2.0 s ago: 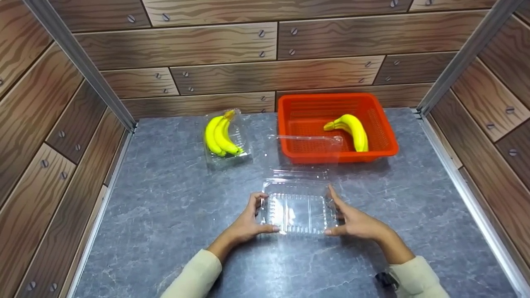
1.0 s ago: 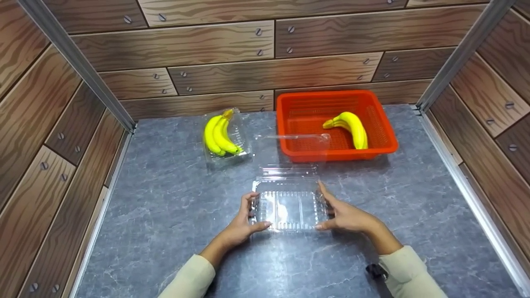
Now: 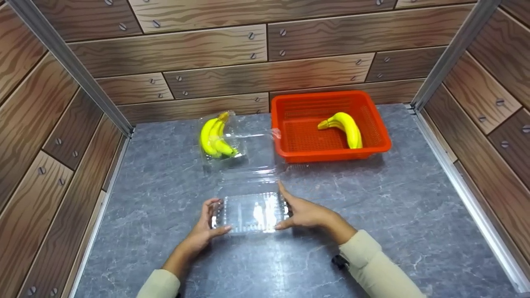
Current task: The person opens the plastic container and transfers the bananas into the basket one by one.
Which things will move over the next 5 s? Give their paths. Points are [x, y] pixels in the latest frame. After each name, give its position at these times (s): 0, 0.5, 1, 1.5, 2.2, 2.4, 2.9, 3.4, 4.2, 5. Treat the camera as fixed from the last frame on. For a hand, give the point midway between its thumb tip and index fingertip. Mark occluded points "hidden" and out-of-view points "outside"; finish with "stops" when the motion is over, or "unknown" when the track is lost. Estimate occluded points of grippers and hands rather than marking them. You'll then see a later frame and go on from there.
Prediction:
clear plastic clamshell container: [248, 206] [230, 209] [208, 207] [187, 204] [170, 200] [170, 196] [170, 185] [170, 180] [168, 162] [168, 162]
left hand: [235, 215] [212, 216] [190, 214] [166, 209] [144, 212] [141, 211] [146, 201] [147, 199] [186, 196] [220, 182]
right hand: [285, 205] [263, 208] [244, 206] [224, 205] [208, 208] [207, 203] [207, 192] [209, 192] [253, 197] [302, 192]

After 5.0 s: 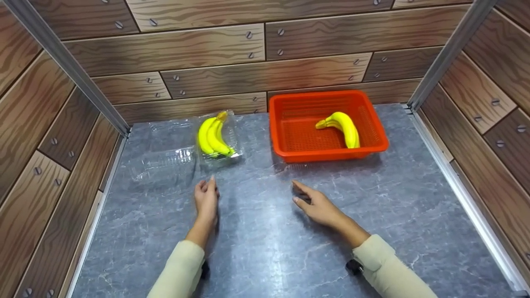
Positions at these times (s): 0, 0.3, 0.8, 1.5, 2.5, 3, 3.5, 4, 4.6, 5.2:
clear plastic clamshell container: [219, 138] [219, 138] [220, 136] [219, 143] [231, 175] [232, 179] [236, 184] [241, 188] [257, 193] [292, 194]
bunch of yellow bananas: [213, 136] [213, 136] [213, 136] [214, 141] [228, 170] [230, 174] [233, 178] [239, 182] [256, 187] [291, 188]
left hand: [218, 182] [223, 165] [214, 157] [210, 164] [216, 186] [219, 185] [219, 185] [219, 184] [232, 187] [266, 184]
right hand: [300, 192] [299, 190] [301, 190] [293, 188] [265, 159] [259, 159] [261, 166] [270, 175] [287, 180] [321, 185]

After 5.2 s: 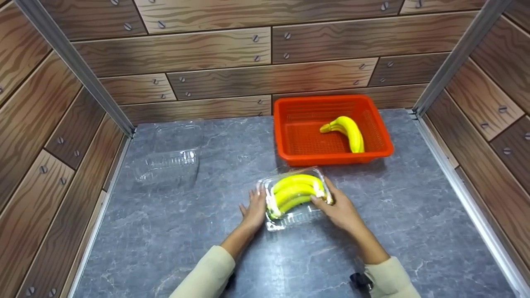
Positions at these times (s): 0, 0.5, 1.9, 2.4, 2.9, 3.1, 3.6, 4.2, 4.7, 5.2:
clear plastic clamshell container: [296, 198] [308, 200] stops
bunch of yellow bananas: [295, 191] [309, 194] stops
left hand: [270, 187] [284, 191] [291, 211] [293, 212] stops
right hand: [325, 190] [340, 193] [345, 197] [342, 196] [314, 210] [313, 210] stops

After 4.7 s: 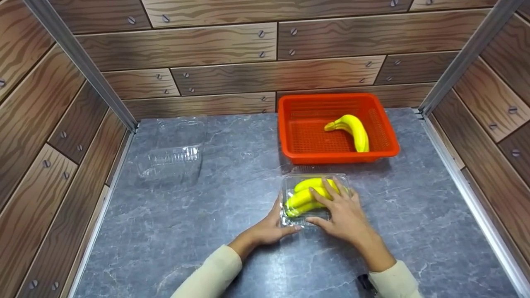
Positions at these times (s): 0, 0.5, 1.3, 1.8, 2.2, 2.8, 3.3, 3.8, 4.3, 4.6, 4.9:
right hand: [315, 207] [314, 205] [314, 202] [317, 200] [317, 202] [333, 205] [334, 205] [334, 204] [334, 203] stops

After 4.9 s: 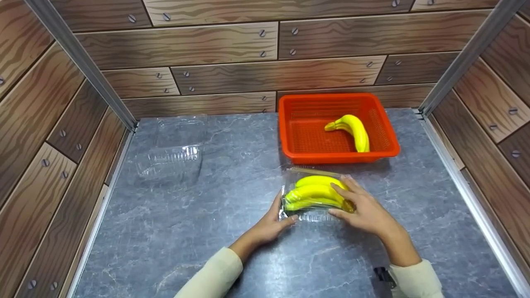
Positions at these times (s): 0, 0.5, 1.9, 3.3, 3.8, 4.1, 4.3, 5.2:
clear plastic clamshell container: [318, 197] [318, 197] [318, 198] [318, 205] [316, 209] stops
bunch of yellow bananas: [316, 191] [316, 191] [316, 191] [316, 191] [316, 191] [316, 191] [316, 191] [314, 213]
left hand: [296, 202] [296, 203] [296, 203] [295, 210] [293, 216] stops
right hand: [336, 200] [337, 198] [339, 192] [364, 148] [354, 149] [353, 153] [354, 157] [325, 201]

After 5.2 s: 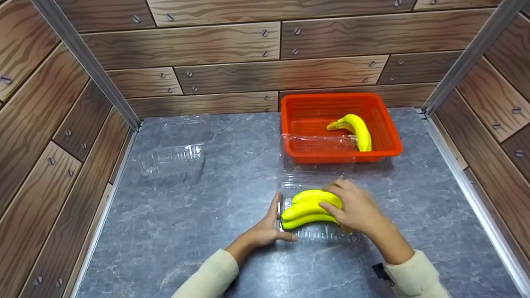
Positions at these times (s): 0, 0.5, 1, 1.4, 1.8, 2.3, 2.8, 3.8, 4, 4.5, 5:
bunch of yellow bananas: [316, 208] [315, 207] [312, 208] [312, 209] [312, 208] [313, 205] [316, 197] [347, 138] [355, 124] [361, 102] [350, 102]
right hand: [327, 200] [325, 208] [323, 207] [323, 206] [323, 206] [322, 205] [327, 198] [359, 140] [368, 127] [374, 106] [366, 108]

